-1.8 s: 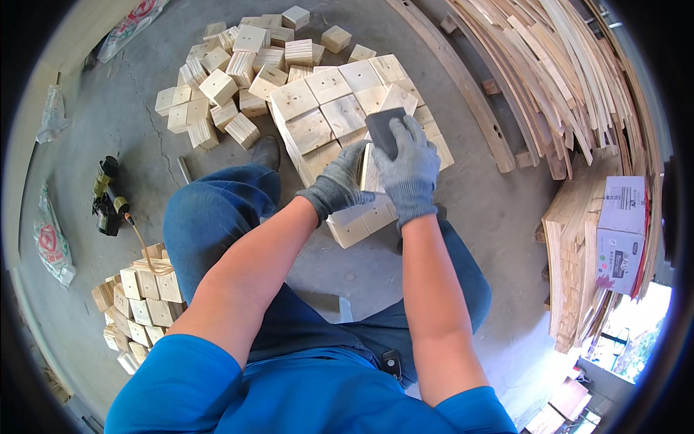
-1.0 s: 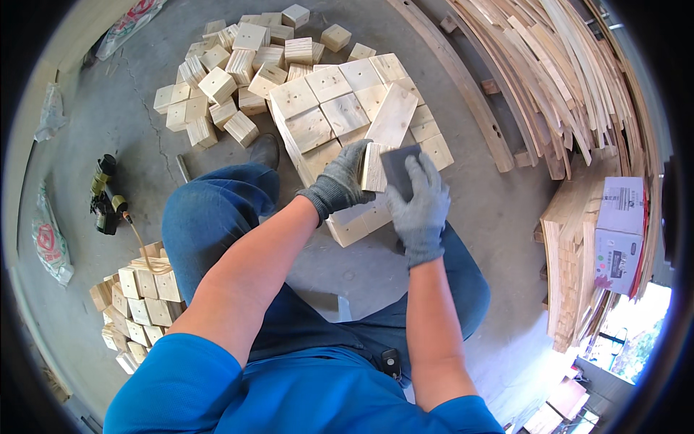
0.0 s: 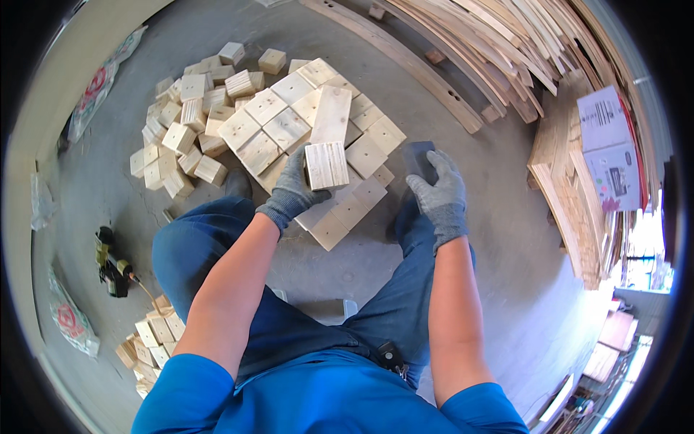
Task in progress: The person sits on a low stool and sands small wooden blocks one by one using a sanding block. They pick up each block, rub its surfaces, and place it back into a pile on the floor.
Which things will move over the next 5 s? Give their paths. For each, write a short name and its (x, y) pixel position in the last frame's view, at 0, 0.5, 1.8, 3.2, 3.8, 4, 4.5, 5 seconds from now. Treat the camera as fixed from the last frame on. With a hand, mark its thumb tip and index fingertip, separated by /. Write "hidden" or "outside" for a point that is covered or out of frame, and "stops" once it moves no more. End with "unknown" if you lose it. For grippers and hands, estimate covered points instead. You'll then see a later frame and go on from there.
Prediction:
dark gray sanding block: (422, 163) (413, 158) (415, 162) (348, 188) (354, 167) (358, 197) (346, 121) (358, 197)
small pale wooden block: (326, 165) (312, 164) (326, 160) (334, 164) (334, 165) (339, 163) stops
left hand: (332, 193)/(313, 146) (315, 191)/(296, 131) (319, 197)/(332, 157) (337, 195)/(317, 145) stops
right hand: (413, 179)/(431, 155) (404, 171)/(412, 151) (408, 182)/(424, 155) (343, 213)/(349, 180) (344, 186)/(357, 154) (349, 217)/(359, 184) (341, 140)/(353, 112) (349, 215)/(358, 181)

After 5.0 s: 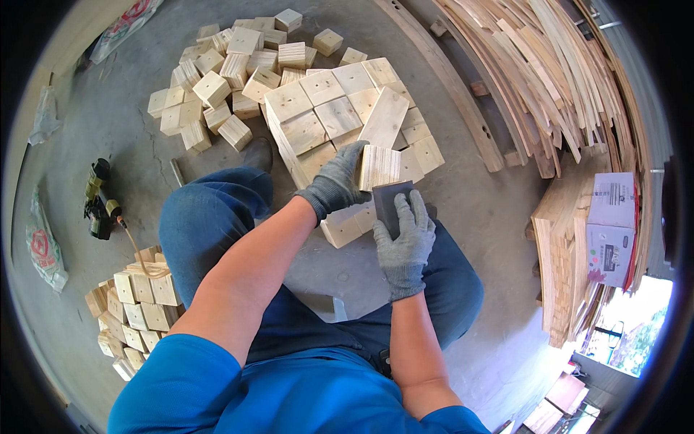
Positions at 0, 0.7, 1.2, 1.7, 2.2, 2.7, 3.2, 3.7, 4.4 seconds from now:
dark gray sanding block: (395, 208) (390, 184) (385, 137) (386, 205) (385, 127) (387, 209) (395, 133) (394, 211) (427, 137)
right hand: (380, 223)/(400, 194) (375, 200)/(395, 172) (374, 157)/(390, 129) (370, 221)/(389, 191) (375, 147)/(392, 120) (373, 226)/(391, 198) (386, 152)/(403, 124) (378, 226)/(400, 198) (416, 150)/(436, 130)

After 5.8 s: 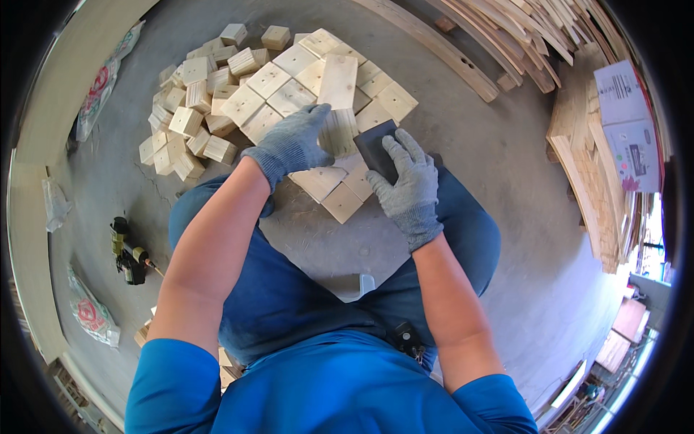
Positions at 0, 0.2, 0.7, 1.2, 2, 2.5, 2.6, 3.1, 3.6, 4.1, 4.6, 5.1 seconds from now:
dark gray sanding block: (380, 150) (372, 155) (377, 194) (366, 181) (364, 193) (359, 199) (362, 198) (315, 218) (341, 217) (373, 203) (383, 193) (393, 189)
left hand: (329, 161)/(325, 106) (332, 161)/(325, 106) (338, 161)/(324, 105) (319, 162)/(317, 104) (320, 160)/(317, 105) (321, 160)/(316, 107) (321, 159)/(317, 107) (310, 159)/(318, 106) (320, 165)/(324, 100) (335, 146)/(332, 88) (328, 160)/(340, 120) (326, 162)/(303, 100)
right hand: (375, 175)/(389, 140) (364, 181)/(376, 147) (375, 219)/(378, 186) (354, 204)/(376, 168) (352, 197)/(374, 176) (351, 197)/(368, 185) (358, 192)/(367, 183) (310, 216)/(323, 199) (336, 217)/(349, 201) (368, 202)/(380, 189) (382, 190)/(390, 180) (386, 187)/(401, 173)

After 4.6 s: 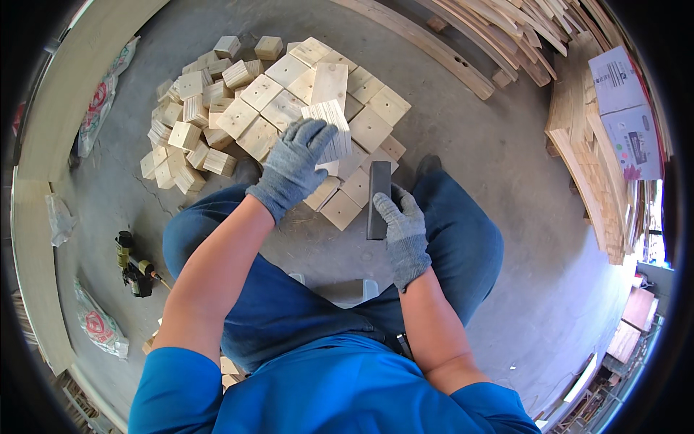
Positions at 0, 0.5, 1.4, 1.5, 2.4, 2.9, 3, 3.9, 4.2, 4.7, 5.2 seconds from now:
dark gray sanding block: (380, 200) (389, 195) (339, 96) (340, 94) (326, 96) (348, 171) (339, 155) (352, 157) (347, 96) (360, 175) (346, 94)
small pale wooden block: (327, 130) (330, 139) (339, 138) (341, 139) (336, 139) (343, 136) (338, 132) (340, 138) stops
left hand: (323, 169)/(333, 129) (322, 172)/(295, 111) (337, 168)/(321, 123) stops
right hand: (377, 196)/(386, 186) (381, 193)/(396, 178) (340, 120)/(343, 89) (340, 116)/(343, 86) (325, 119)/(328, 88) (345, 197)/(344, 162) (336, 180)/(335, 145) (350, 182)/(353, 147) (346, 117)/(351, 87) (354, 200)/(360, 166) (344, 116)/(351, 86)

